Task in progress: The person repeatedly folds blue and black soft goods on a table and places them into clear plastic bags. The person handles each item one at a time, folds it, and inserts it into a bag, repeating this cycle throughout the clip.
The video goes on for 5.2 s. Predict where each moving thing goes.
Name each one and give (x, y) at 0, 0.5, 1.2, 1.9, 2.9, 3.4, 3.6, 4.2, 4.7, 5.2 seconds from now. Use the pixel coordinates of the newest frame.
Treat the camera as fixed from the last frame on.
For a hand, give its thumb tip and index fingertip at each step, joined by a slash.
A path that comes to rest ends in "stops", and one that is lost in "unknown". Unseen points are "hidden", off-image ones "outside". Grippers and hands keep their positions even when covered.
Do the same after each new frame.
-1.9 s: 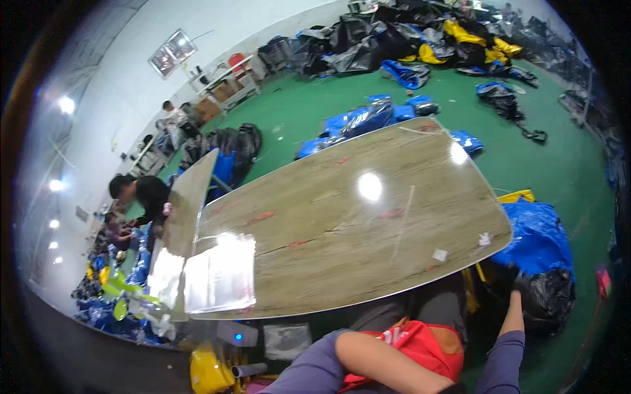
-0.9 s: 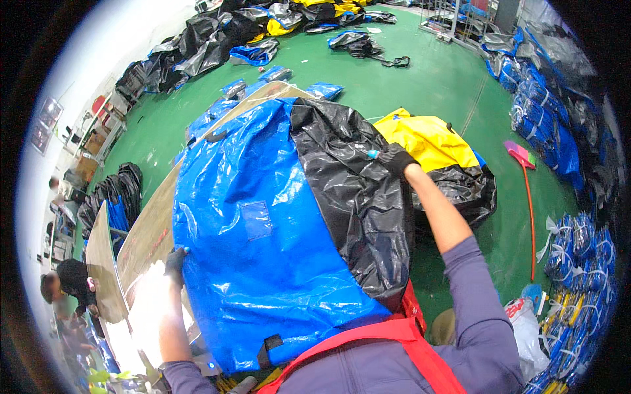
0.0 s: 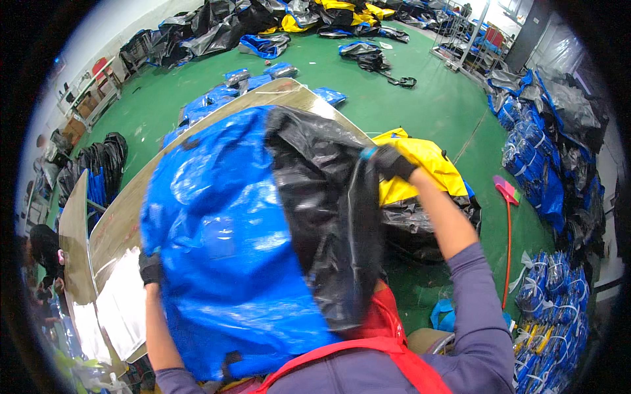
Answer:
blue and black tarpaulin bag: (261, 236) (250, 233) (251, 251) (254, 228) (275, 240) (280, 243) (284, 239) (273, 225) (261, 227) (283, 213)
left hand: (158, 248)/(151, 244) (267, 247)/(260, 210) (368, 296)/(369, 274) (135, 205)/(137, 201) (116, 230)/(107, 218) (205, 232)/(198, 211) (298, 218)/(300, 186) (264, 245)/(273, 223) (176, 294)/(180, 305) (235, 237)/(219, 206)
right hand: (361, 166)/(367, 166) (364, 201)/(371, 209) (302, 167)/(310, 136) (338, 157)/(335, 128) (310, 217)/(302, 211) (327, 187)/(316, 167) (328, 198)/(318, 171) (325, 188)/(328, 182) (346, 183)/(341, 176) (352, 196)/(354, 180)

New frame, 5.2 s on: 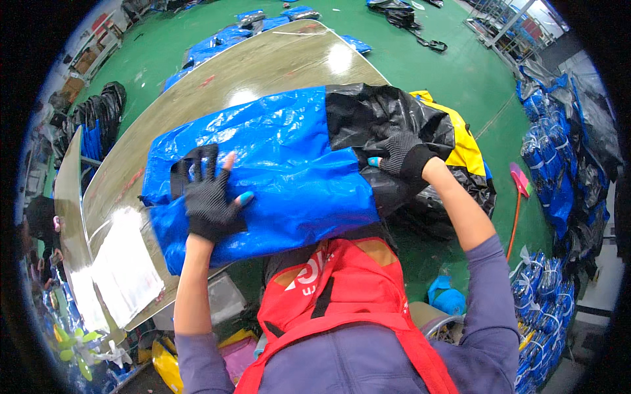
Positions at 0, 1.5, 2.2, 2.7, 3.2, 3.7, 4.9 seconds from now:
blue and black tarpaulin bag: (296, 172) (285, 192) (310, 185) (315, 182) (273, 191) (267, 202) (266, 196)
left hand: (239, 197)/(221, 162) (152, 242)/(156, 226) (348, 202)/(343, 159) (374, 180)/(366, 138) (366, 177)/(356, 161) (298, 191)/(290, 159) (227, 263)/(225, 219)
right hand: (377, 161)/(380, 143) (364, 133)/(388, 134) (381, 125)/(399, 101) (435, 154)/(436, 146) (302, 152)/(305, 132) (311, 172)/(320, 131) (267, 225)/(254, 205)

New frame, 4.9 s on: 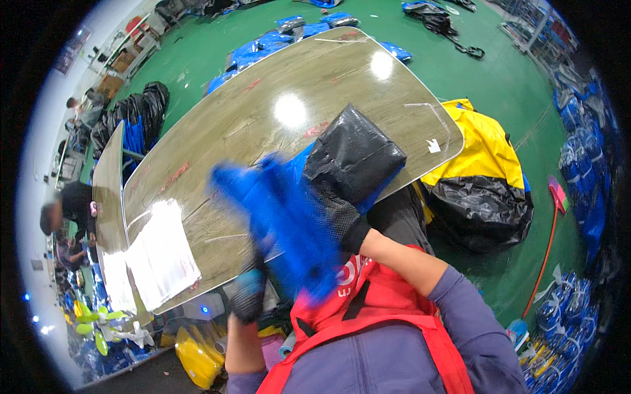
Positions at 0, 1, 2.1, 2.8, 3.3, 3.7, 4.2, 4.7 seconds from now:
blue and black tarpaulin bag: (311, 197) (339, 182) (382, 203) (332, 241) (358, 250) (354, 247) (387, 231) (338, 271)
clear plastic bag: hidden hidden hidden hidden (166, 256) (168, 251) (244, 180) (277, 180)
left hand: (268, 256)/(269, 215) (345, 141)/(347, 116) (377, 167)/(375, 143) (322, 267)/(314, 257) (166, 247)/(162, 244) (165, 243)/(166, 242) (305, 206)/(302, 201) (305, 228)/(302, 224)
right hand: (309, 225)/(298, 205) (373, 152)/(363, 134) (423, 187)/(411, 174) (364, 247)/(366, 211) (390, 257)/(385, 228) (391, 252)/(390, 229) (424, 215)/(418, 191) (382, 239)/(385, 216)

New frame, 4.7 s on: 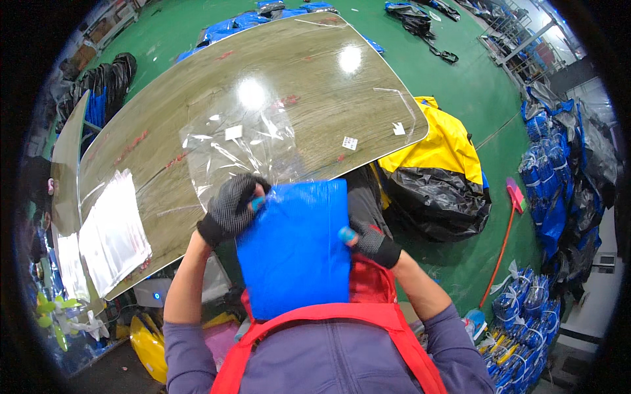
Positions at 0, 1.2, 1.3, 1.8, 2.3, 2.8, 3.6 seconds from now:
blue and black tarpaulin bag: (296, 248) (300, 247) (301, 246) (296, 246) (304, 251) (308, 249) (311, 251)
clear plastic bag: (240, 146) (261, 135) (275, 129) (284, 133) (304, 144) (300, 141) (311, 155)
left hand: (264, 198)/(261, 194) (264, 227)/(256, 196) (267, 227)/(258, 195) (251, 210)/(239, 191) (274, 231)/(251, 216) (249, 230)/(247, 220) (285, 298)/(269, 267)
right hand: (342, 216)/(345, 194) (325, 169)/(322, 165) (338, 163)/(331, 163) (336, 191)/(343, 195) (350, 210)/(346, 198) (341, 238)/(342, 221) (348, 286)/(349, 254)

